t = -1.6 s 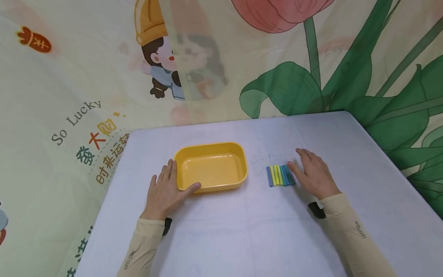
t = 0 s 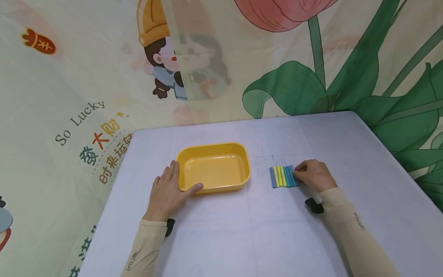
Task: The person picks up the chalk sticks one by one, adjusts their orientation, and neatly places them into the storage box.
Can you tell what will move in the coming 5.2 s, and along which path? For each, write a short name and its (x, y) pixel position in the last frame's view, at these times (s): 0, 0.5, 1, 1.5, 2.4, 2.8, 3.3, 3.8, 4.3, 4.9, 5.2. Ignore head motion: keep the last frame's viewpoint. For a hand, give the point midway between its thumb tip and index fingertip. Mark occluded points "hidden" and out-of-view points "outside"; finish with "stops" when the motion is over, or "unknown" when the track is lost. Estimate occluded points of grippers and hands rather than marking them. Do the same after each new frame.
light purple chalk stick: (296, 173) (295, 171) (294, 170) (294, 170) (275, 161) (262, 159) (243, 154) (228, 155) (211, 158) (197, 164) (194, 168)
right hand: (294, 173) (294, 171) (294, 170) (293, 170) (275, 158) (262, 156) (241, 152) (226, 152) (209, 156) (195, 162) (192, 165)

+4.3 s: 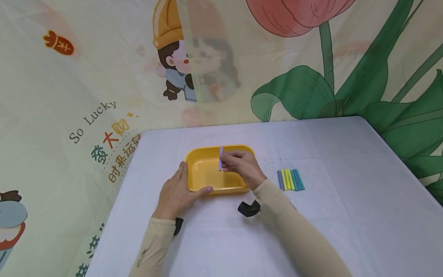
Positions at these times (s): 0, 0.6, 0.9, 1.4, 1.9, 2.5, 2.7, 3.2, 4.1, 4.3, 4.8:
light purple chalk stick: (221, 159) (207, 164) (203, 168) (202, 174) stops
right hand: (219, 157) (205, 163) (201, 166) (199, 173) (201, 175) (201, 176) (201, 176) (209, 172) (243, 161) (261, 160) (291, 168)

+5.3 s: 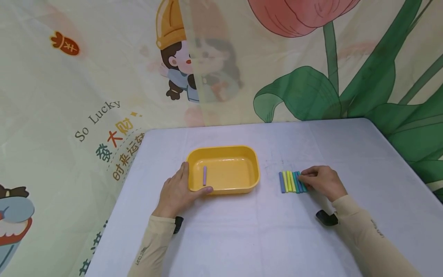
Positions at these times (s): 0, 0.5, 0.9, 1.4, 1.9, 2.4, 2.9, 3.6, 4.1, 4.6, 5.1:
teal chalk stick: (300, 183) (300, 183) (300, 182) (302, 181) (302, 179) (302, 179) (299, 176) (290, 171) (280, 168) (265, 165) (249, 156)
right hand: (300, 178) (301, 179) (301, 179) (301, 178) (300, 176) (300, 176) (298, 173) (288, 167) (278, 163) (264, 160) (249, 151)

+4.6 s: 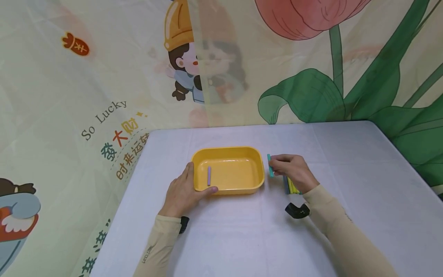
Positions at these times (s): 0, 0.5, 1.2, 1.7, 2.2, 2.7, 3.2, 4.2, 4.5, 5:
teal chalk stick: (271, 165) (255, 156) (231, 159) (220, 160) (211, 165) (211, 172) stops
right hand: (269, 161) (254, 151) (230, 154) (218, 156) (210, 162) (209, 170) (209, 173) (212, 171) (214, 171) (223, 171)

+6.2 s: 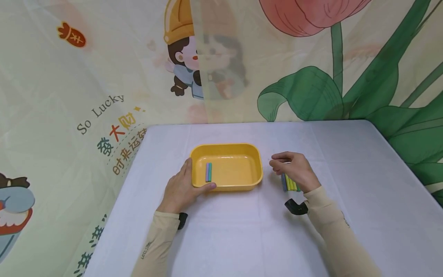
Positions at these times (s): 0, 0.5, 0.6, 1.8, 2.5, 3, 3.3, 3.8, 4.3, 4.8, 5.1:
blue chalk stick: (307, 181) (307, 181) (307, 181) (307, 180) (308, 180) (307, 179) (304, 175) (294, 175) (281, 172) (267, 168) (254, 162)
right hand: (270, 161) (293, 163) (298, 165) (306, 180) (307, 180) (307, 176) (303, 172) (294, 171) (280, 169) (266, 164) (252, 159)

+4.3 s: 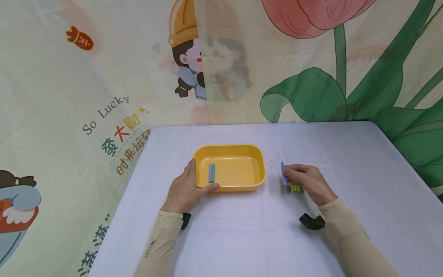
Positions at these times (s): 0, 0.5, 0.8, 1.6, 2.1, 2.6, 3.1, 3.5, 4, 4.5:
blue chalk stick: (284, 173) (270, 169) (257, 163) (222, 164) (216, 168) (215, 172) stops
right hand: (283, 170) (268, 165) (255, 159) (220, 161) (214, 165) (214, 170) (214, 171) (214, 171) (220, 169) (226, 169)

